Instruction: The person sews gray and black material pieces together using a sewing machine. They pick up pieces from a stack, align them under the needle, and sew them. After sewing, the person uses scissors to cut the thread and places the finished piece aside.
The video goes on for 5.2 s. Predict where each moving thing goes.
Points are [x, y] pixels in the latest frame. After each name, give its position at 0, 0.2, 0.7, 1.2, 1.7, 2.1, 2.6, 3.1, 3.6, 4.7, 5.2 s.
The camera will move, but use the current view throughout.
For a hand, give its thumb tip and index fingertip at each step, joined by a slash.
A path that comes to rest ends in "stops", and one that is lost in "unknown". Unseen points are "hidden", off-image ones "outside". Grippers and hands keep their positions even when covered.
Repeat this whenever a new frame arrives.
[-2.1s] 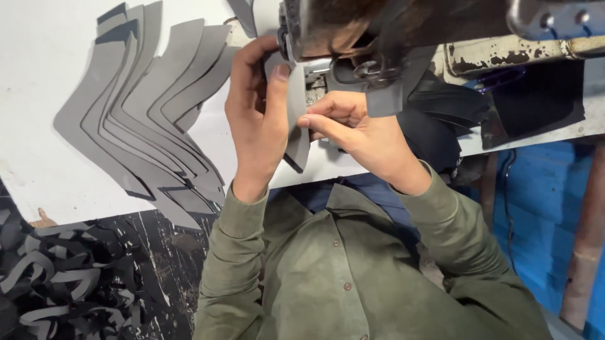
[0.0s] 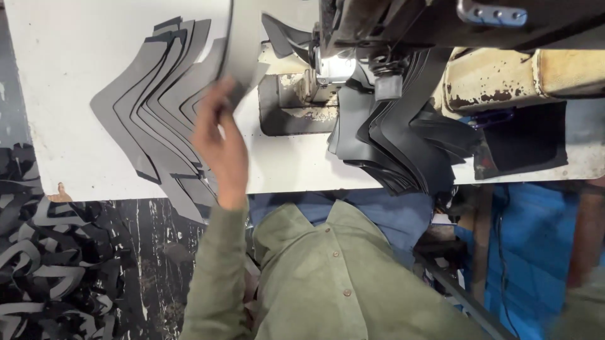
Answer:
gray V-shaped material piece: [242, 57] [275, 113] stops
left hand: [224, 106]/[227, 86] [273, 167]/[275, 147] [372, 218]/[379, 207] outside/[500, 331] outside outside outside outside outside outside outside/[558, 324]
right hand: [591, 159]/[589, 153] [512, 137]/[509, 132] [467, 144]/[464, 136] [540, 136]/[541, 131] [542, 119]/[547, 112] [529, 129]/[539, 118] [535, 135]/[550, 123] [528, 131]/[549, 129] [536, 129]/[546, 123] [534, 132]/[544, 128] [532, 129]/[546, 120]

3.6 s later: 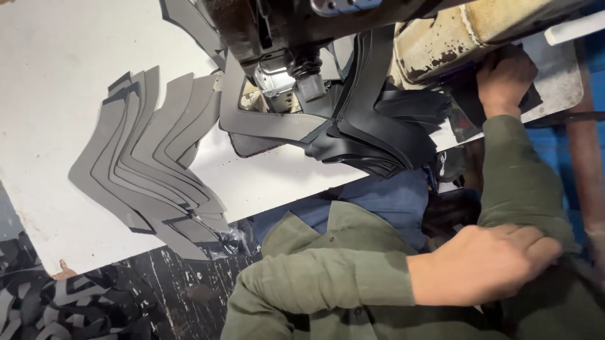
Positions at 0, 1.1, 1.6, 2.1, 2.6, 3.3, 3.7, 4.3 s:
gray V-shaped material piece: [234, 118] [234, 118] [234, 118] [234, 118] [176, 82] [213, 124] stops
purple thread snips: hidden hidden hidden hidden [439, 79] [243, 174] [262, 133] [272, 115]
left hand: [527, 267]/[547, 251] [543, 260]/[549, 253] [541, 252]/[547, 232] [427, 248]/[424, 243] [232, 107]/[196, 94] [254, 169]/[234, 151] [273, 142]/[264, 124] [289, 123]/[269, 100]
right hand: [491, 61]/[500, 53] [492, 64]/[500, 58] [490, 62]/[500, 50] [485, 65]/[497, 49] [449, 84]/[452, 76] [264, 71]/[282, 77] [289, 79]/[266, 73] [299, 86]/[295, 80]

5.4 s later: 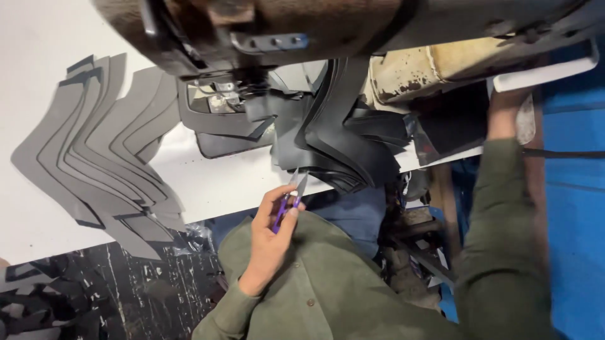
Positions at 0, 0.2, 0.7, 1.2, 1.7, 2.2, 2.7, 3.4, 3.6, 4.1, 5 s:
purple thread snips: [289, 198] [309, 207] [322, 213] [352, 214] [350, 210] [418, 235] [266, 213] [203, 199] [178, 193] [214, 143] [299, 202]
metal bobbin with black thread: hidden hidden hidden hidden hidden hidden [288, 188] [233, 186] [203, 175] [234, 120] hidden
left hand: [299, 213]/[296, 189] [318, 217]/[313, 187] [337, 216]/[332, 203] [364, 217]/[359, 205] [360, 212]/[356, 201] [407, 229]/[424, 208] [286, 199]/[280, 177] [234, 193]/[230, 175] [204, 181]/[203, 168] [242, 130]/[223, 116] [307, 188]/[298, 156]
right hand: [534, 56]/[534, 42] [561, 26]/[553, 10] [546, 48]/[530, 52] [548, 56]/[554, 37] [574, 50]/[576, 43] [436, 190]/[412, 203] [300, 185]/[289, 193] [338, 161]/[342, 176] [415, 171]/[417, 194] [324, 152]/[326, 153] [266, 91]/[278, 81]

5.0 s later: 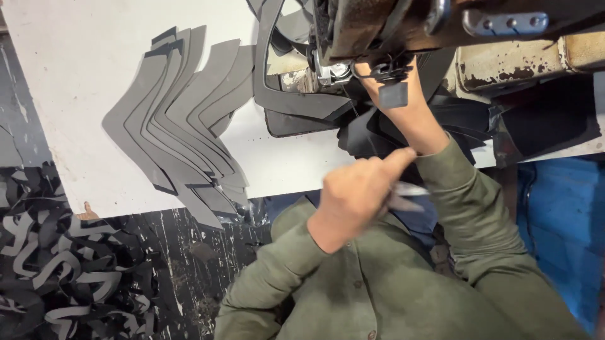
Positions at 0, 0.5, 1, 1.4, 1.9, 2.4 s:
purple thread snips: [397, 195] [385, 191] [377, 188] [371, 186] [332, 160] [338, 158]
left hand: [402, 180]/[405, 147] [372, 214]/[380, 184] [358, 167]/[359, 155] [386, 184]/[385, 157] [329, 159]/[337, 138] [335, 156]/[341, 141]
right hand: [354, 68]/[367, 58] [365, 101]/[343, 100] [361, 222]/[345, 215] [546, 218]/[540, 213] unknown

